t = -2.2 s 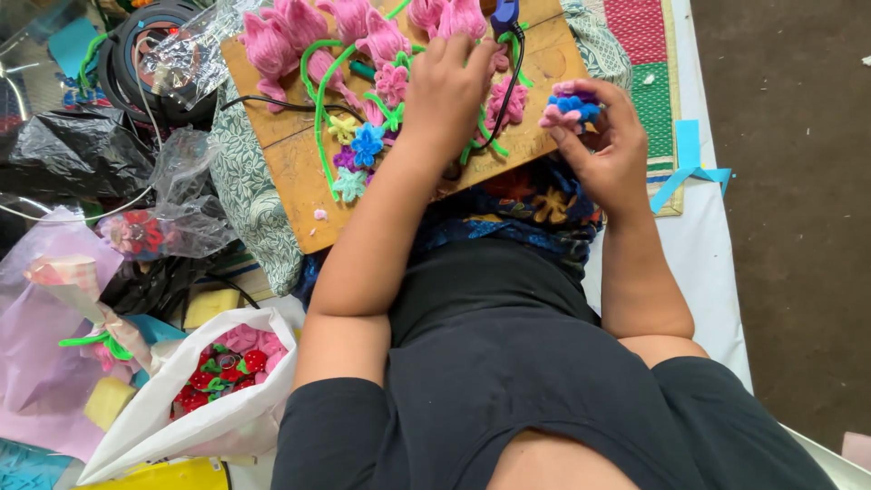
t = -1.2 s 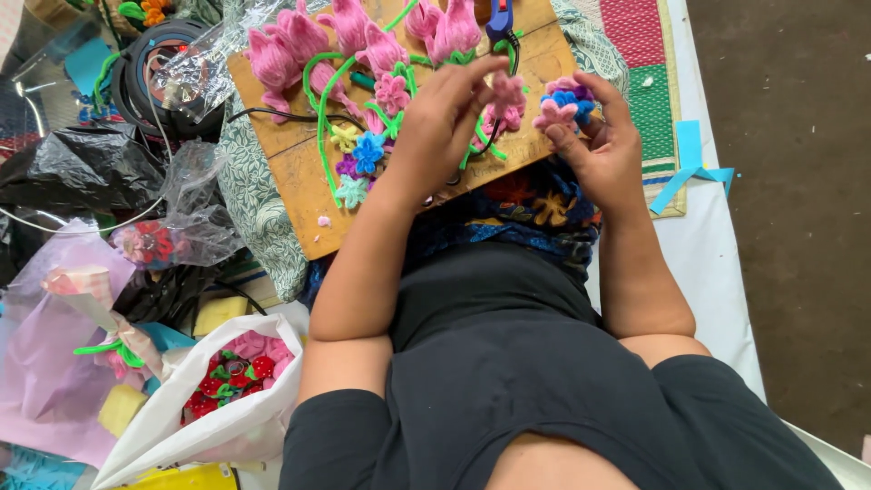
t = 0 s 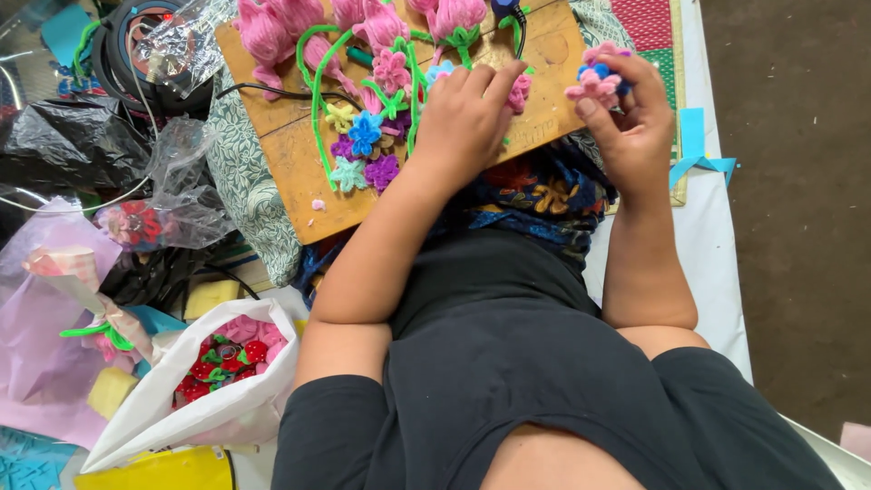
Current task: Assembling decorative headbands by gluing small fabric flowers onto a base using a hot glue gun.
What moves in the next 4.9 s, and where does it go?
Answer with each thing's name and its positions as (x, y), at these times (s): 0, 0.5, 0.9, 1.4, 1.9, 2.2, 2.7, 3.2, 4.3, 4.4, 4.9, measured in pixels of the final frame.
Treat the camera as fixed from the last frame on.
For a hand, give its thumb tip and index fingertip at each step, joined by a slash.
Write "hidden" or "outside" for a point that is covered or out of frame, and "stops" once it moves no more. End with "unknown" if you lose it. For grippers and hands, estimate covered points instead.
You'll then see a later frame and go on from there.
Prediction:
stack of pink, purple and blue flowers: (600, 78) (598, 82) (584, 96) (582, 98) (569, 90) (571, 84) (561, 95) (564, 94) (557, 84) (559, 82) (584, 71)
dusty pink flower: (595, 90) (588, 99) (575, 118) (571, 122) (556, 104) (555, 104) hidden hidden hidden hidden hidden
small pink flower: hidden hidden (527, 70) (524, 84) (492, 97) (497, 103) (517, 114) (524, 114) (554, 105) (560, 103) (579, 88)
small pink flower: (517, 93) (517, 93) (517, 93) (517, 93) (517, 93) (517, 93) hidden hidden hidden hidden (521, 127)
left hand: (506, 103)/(518, 58) (508, 94)/(507, 72) (514, 75)/(510, 65) (512, 85)/(515, 69) (478, 98)/(486, 81) (484, 103)/(494, 85) (500, 112)/(511, 99) (516, 138)/(519, 102) (534, 137)/(541, 97) (537, 138)/(546, 94) (521, 139)/(514, 106)
right hand: (580, 105)/(602, 63) (574, 117)/(626, 42) (563, 136)/(602, 56) (556, 139)/(590, 69) (544, 121)/(573, 59) (545, 117)/(560, 83) (515, 129)/(533, 94) (517, 128)/(537, 93) (522, 133)/(543, 71) (531, 117)/(547, 81) (559, 103)/(582, 59)

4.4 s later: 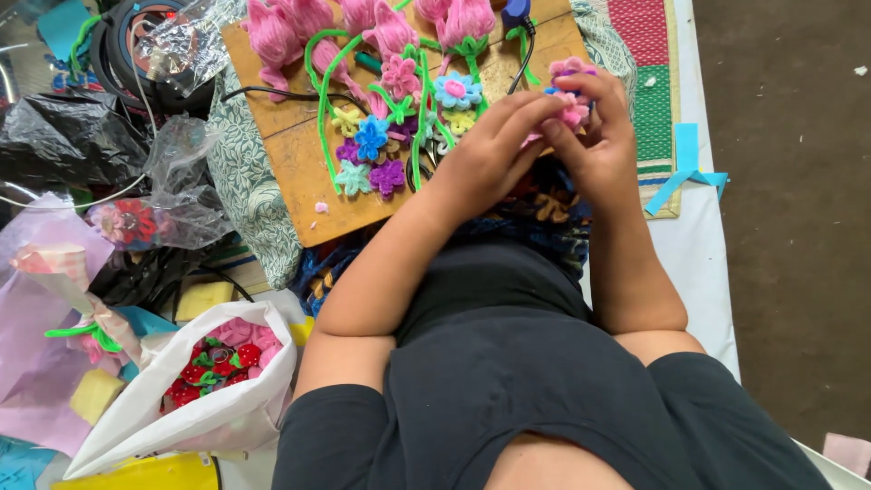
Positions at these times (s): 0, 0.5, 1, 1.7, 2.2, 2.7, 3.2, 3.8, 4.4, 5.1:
stack of pink, purple and blue flowers: (570, 90) (590, 80) (592, 92) (510, 112) (531, 113) (510, 140) (503, 147) (477, 160) (525, 101) (521, 101)
small pink flower: (570, 110) (589, 96) (589, 106) hidden hidden hidden hidden hidden hidden hidden
small pink flower: hidden (529, 133) (539, 100) (544, 117) (599, 109) (593, 134) (574, 145) (522, 168) (550, 100) (547, 103)
left hand: (546, 144)/(558, 101) (528, 145)/(522, 112) (524, 106)/(528, 87) (530, 117)/(530, 100) (458, 98)/(457, 82) (504, 117)/(511, 85) (419, 78)/(413, 62) (519, 100)/(515, 93) (299, 74)/(319, 66) (357, 88)/(373, 85)
right hand: (541, 123)/(558, 88) (568, 110)/(592, 68) (573, 124)/(597, 63) (583, 119)/(552, 79) (611, 116)/(595, 55) (607, 151)/(585, 46) (579, 175)/(574, 60) (526, 195)/(532, 88) (537, 118)/(581, 28) (545, 101)/(592, 12)

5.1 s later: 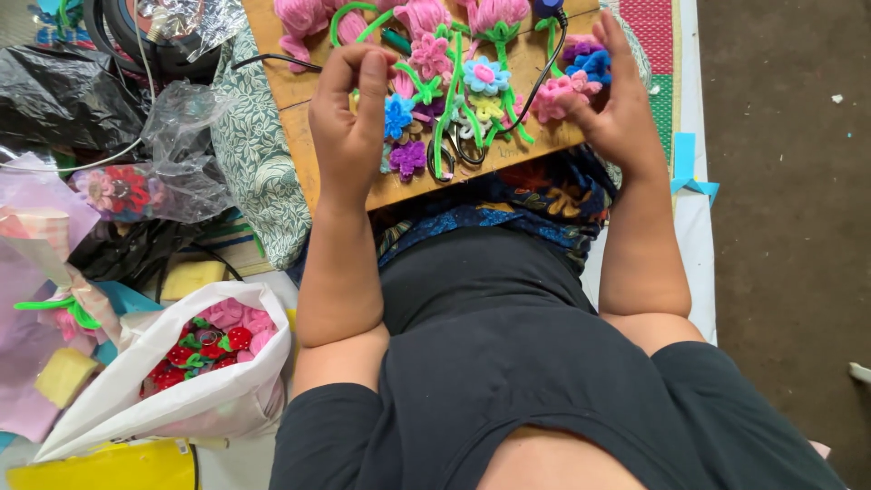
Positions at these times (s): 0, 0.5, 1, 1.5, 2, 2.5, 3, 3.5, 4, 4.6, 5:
light blue flower with pink center: (485, 75) (485, 75) (485, 75) (485, 75) (485, 75) (485, 75) (494, 69) (516, 46) (475, 86) (434, 90) (442, 92)
light blue flower with red center: hidden hidden hidden hidden hidden hidden hidden (510, 77) (511, 68) (513, 57) (460, 108)
left hand: (379, 62)/(394, 62) (404, 80)/(400, 82) (406, 108)/(386, 69) (370, 101)/(369, 74) (386, 100)/(384, 92) (401, 130)/(423, 111) (388, 129)/(393, 108) (418, 124)/(421, 105) (480, 103)/(474, 82) (441, 103)/(439, 82) (435, 109)/(445, 80)
right hand: (553, 98)/(605, 13) (659, 29)/(659, 38) (494, 96)/(496, 84) (500, 54)/(505, 53) (517, 61)/(510, 54) (479, 96)/(488, 106) (507, 88)/(512, 56) (538, 47)/(537, 13) (512, 87)/(508, 38) (518, 63)/(520, 46) (468, 124)/(466, 101)

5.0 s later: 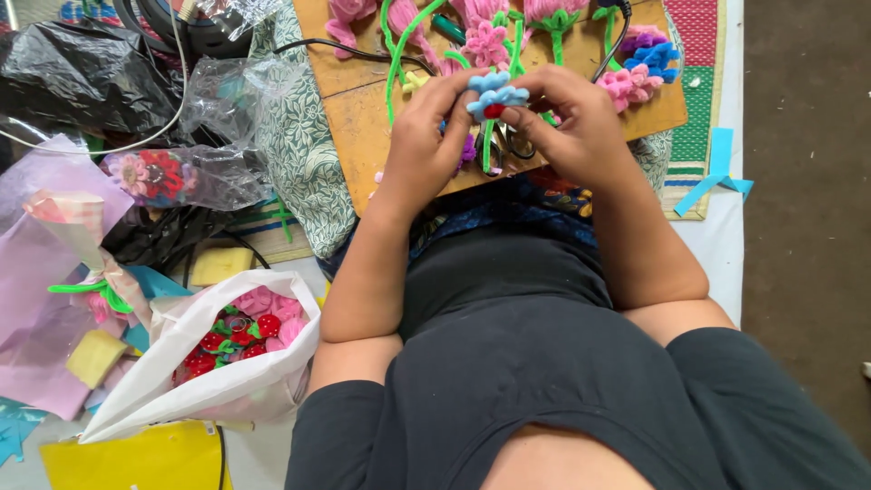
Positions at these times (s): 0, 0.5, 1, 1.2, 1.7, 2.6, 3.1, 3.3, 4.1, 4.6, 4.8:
light blue flower with pink center: (490, 83) (528, 48) hidden hidden hidden hidden hidden hidden hidden hidden hidden
light blue flower with red center: (497, 102) (530, 60) (549, 34) stops
small yellow flower: (524, 100) (524, 100) (524, 100) (524, 100) (537, 91) (399, 80) (402, 85) (406, 84) (399, 115) (405, 120) (405, 120)
small yellow flower: (415, 83) (415, 83) (415, 83) (415, 83) (415, 83) hidden hidden hidden (437, 64) (458, 114) (469, 127)
left hand: (471, 102)/(484, 73) (473, 101)/(476, 49) (453, 106)/(458, 79) (455, 110)/(460, 84) (502, 129)/(500, 96) (408, 94)/(405, 75) (407, 102)/(402, 82) (403, 104)/(398, 88) (427, 105)/(417, 86) (463, 131)/(464, 128) (474, 142)/(471, 121)
right hand: (503, 119)/(503, 95) (534, 72)/(559, 36) (564, 52)/(576, 56) (548, 104)/(555, 91) (562, 93)/(559, 90) (577, 90)/(571, 64) (490, 86)/(486, 80) (482, 93)/(478, 80) (464, 67)/(461, 58) (497, 123)/(486, 78) (502, 129)/(496, 108)

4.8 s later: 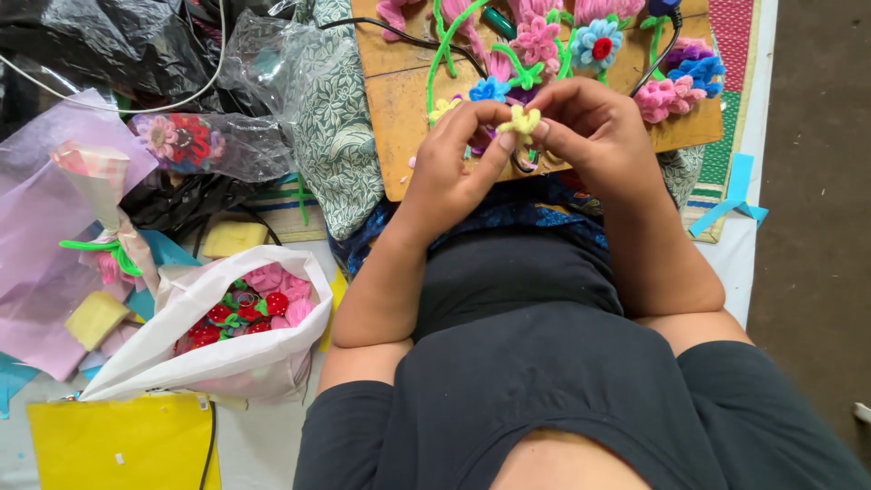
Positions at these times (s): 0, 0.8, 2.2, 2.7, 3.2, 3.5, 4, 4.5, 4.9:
small yellow flower: (520, 124) (526, 135) (532, 145) (537, 133) (542, 139) (541, 140) (537, 132) (534, 134) (539, 146)
left hand: (512, 141)/(511, 120) (523, 150)/(528, 130) (525, 152)/(537, 139) (538, 162)/(544, 126) (541, 157)/(538, 136) (539, 156)/(532, 133) (546, 153)/(541, 128) (528, 149)/(531, 134) (534, 161)/(544, 148)
right hand: (538, 131)/(535, 110) (546, 144)/(538, 106) (544, 143)/(551, 138) (551, 131)/(559, 128) (553, 151)/(555, 127) (552, 135)/(561, 129) (551, 131)/(561, 131) (549, 155)/(558, 122) (550, 152)/(555, 140)

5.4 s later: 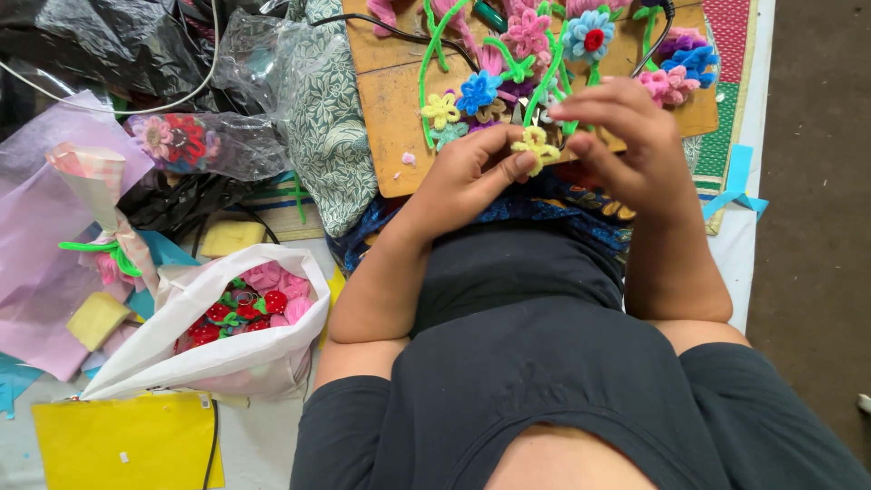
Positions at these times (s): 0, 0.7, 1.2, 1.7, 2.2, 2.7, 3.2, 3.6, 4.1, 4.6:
small yellow flower: (535, 147) (540, 156) (533, 132) (538, 141) (540, 146) (547, 157) (534, 132) (531, 126) (536, 141) (535, 158)
left hand: (528, 162)/(538, 147) (535, 165)/(542, 154) (530, 142)/(533, 111) (536, 153)/(536, 128) (528, 155)/(533, 126) (537, 163)/(541, 134) (530, 140)/(530, 113) (534, 139)/(532, 113) (536, 151)/(535, 145) (536, 167)/(540, 159)
right hand: (564, 147)/(555, 115) (551, 152)/(551, 139) (545, 142)/(547, 133) (558, 139)/(561, 135) (552, 161)/(551, 133) (553, 156)/(550, 144) (551, 139)/(548, 128) (549, 130)/(545, 131) (540, 149)/(545, 125) (538, 158)/(542, 146)

